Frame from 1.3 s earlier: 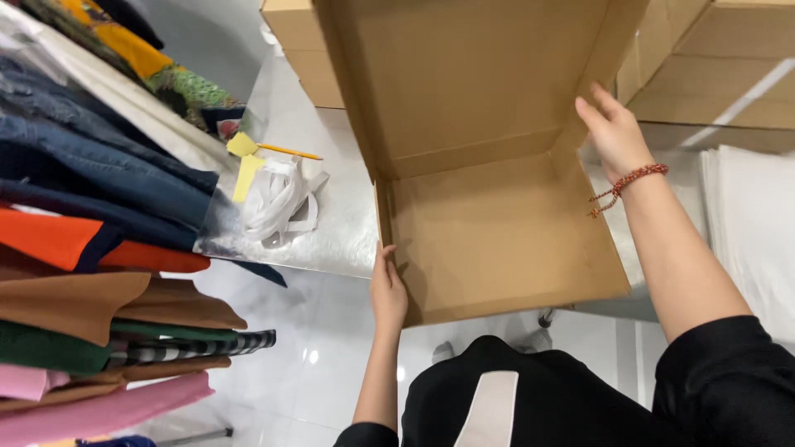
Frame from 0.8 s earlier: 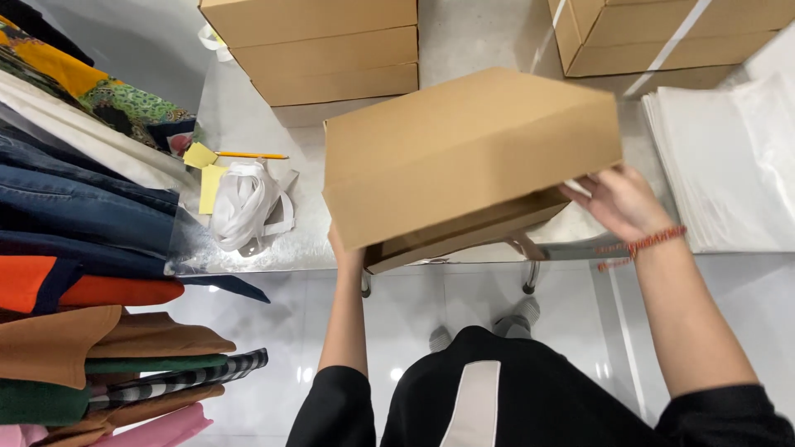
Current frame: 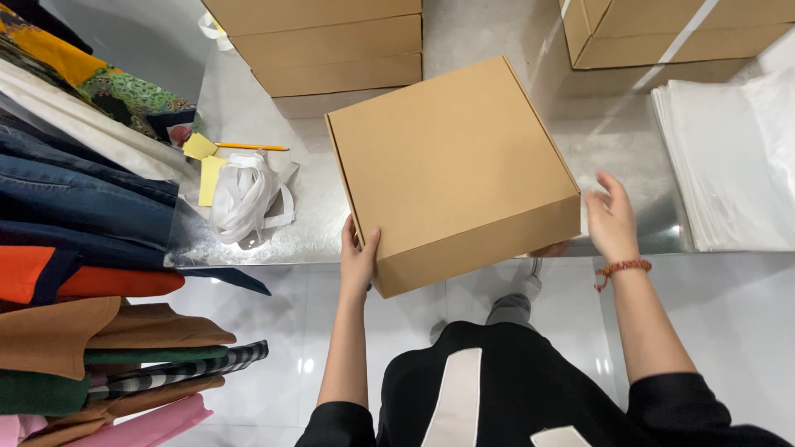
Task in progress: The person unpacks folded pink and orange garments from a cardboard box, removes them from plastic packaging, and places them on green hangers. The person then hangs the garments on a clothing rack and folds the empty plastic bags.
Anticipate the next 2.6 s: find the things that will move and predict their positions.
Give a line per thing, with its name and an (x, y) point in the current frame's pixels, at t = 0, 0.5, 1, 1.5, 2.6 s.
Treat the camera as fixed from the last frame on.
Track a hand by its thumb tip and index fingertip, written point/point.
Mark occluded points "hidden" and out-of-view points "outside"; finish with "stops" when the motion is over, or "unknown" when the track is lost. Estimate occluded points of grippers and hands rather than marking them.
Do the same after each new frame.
brown cardboard mailer box: (452, 176) (451, 178) (499, 165) (516, 113) (500, 124)
left hand: (381, 227)/(353, 213) (371, 229)/(361, 235) (346, 196)/(374, 182) (359, 163)/(343, 134) (345, 144)/(289, 91)
right hand: (587, 197)/(600, 172) (550, 187)/(559, 186) (698, 172)/(628, 158) (668, 113)/(696, 102) (650, 103)/(704, 28)

